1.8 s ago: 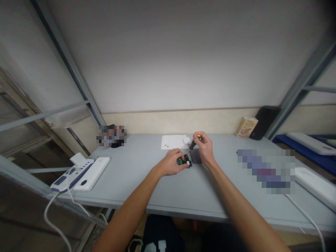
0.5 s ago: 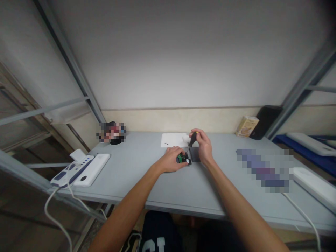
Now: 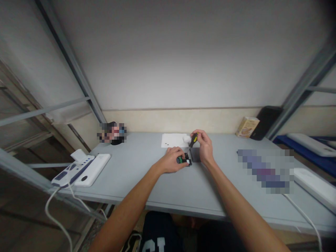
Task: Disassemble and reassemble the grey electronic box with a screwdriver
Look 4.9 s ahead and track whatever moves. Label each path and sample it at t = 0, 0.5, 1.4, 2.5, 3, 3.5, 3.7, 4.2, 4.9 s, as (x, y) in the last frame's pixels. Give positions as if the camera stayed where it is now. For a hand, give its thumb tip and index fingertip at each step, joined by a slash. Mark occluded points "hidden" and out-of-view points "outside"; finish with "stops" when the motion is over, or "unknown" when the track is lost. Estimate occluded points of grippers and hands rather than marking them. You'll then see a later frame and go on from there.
right hand: (198, 133)/(194, 133) (198, 134)/(193, 134) (198, 133)/(193, 132) (194, 135)/(193, 130) (195, 135)/(191, 131) (195, 135)/(192, 133) (194, 135)/(192, 133) (195, 135)/(192, 132) (190, 138)/(189, 133)

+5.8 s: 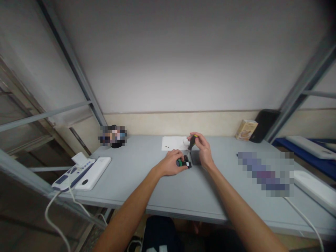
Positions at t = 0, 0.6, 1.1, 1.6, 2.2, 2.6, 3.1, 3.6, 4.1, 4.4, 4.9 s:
left hand: (188, 169)/(184, 163) (188, 168)/(183, 162) (187, 168)/(183, 161) (186, 165)/(185, 159) (185, 165)/(184, 161) (184, 165)/(184, 160) (181, 161)/(183, 159) (180, 159)/(183, 158) (179, 160)/(183, 159) (179, 162)/(183, 160) unknown

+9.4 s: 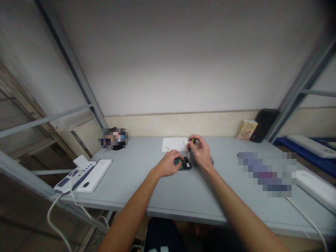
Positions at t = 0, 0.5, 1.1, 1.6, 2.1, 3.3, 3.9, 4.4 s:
black and yellow screwdriver: (191, 146) (191, 145) (192, 145) (192, 145) (193, 145) (194, 144) (202, 141) (196, 144)
left hand: (181, 163)/(184, 161) (180, 163)/(184, 161) (180, 163)/(184, 161) (182, 163)/(185, 161) (183, 163)/(185, 161) (178, 157)/(181, 157) (179, 149)/(180, 150) (179, 146)/(180, 148)
right hand: (190, 142)/(190, 139) (189, 142)/(190, 138) (190, 141)/(191, 138) (190, 142)/(190, 138) (191, 141)/(193, 137) (193, 139)/(195, 138) (203, 137)/(207, 135) (191, 145)/(189, 142)

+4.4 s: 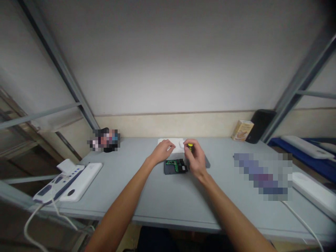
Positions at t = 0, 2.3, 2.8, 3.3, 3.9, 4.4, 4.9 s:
black and yellow screwdriver: (191, 146) hidden hidden hidden (192, 165) (193, 186) (197, 157)
green circuit board: (177, 166) (177, 166) (177, 166) (177, 166) (179, 164) (179, 184) (176, 186)
left hand: (174, 148)/(175, 149) (175, 167)/(172, 170) (170, 145)/(170, 148) (172, 146)/(174, 148) (172, 177)/(171, 152) (171, 173)/(170, 149) (171, 172)/(170, 151)

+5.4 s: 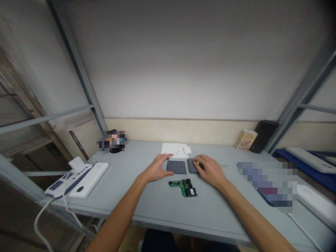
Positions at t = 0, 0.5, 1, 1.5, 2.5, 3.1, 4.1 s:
left hand: (174, 175)/(174, 156) (174, 174)/(174, 156) (174, 174)/(174, 157) (175, 174)/(176, 160) (173, 167)/(175, 166) (171, 168)/(174, 163) (170, 168)/(173, 161)

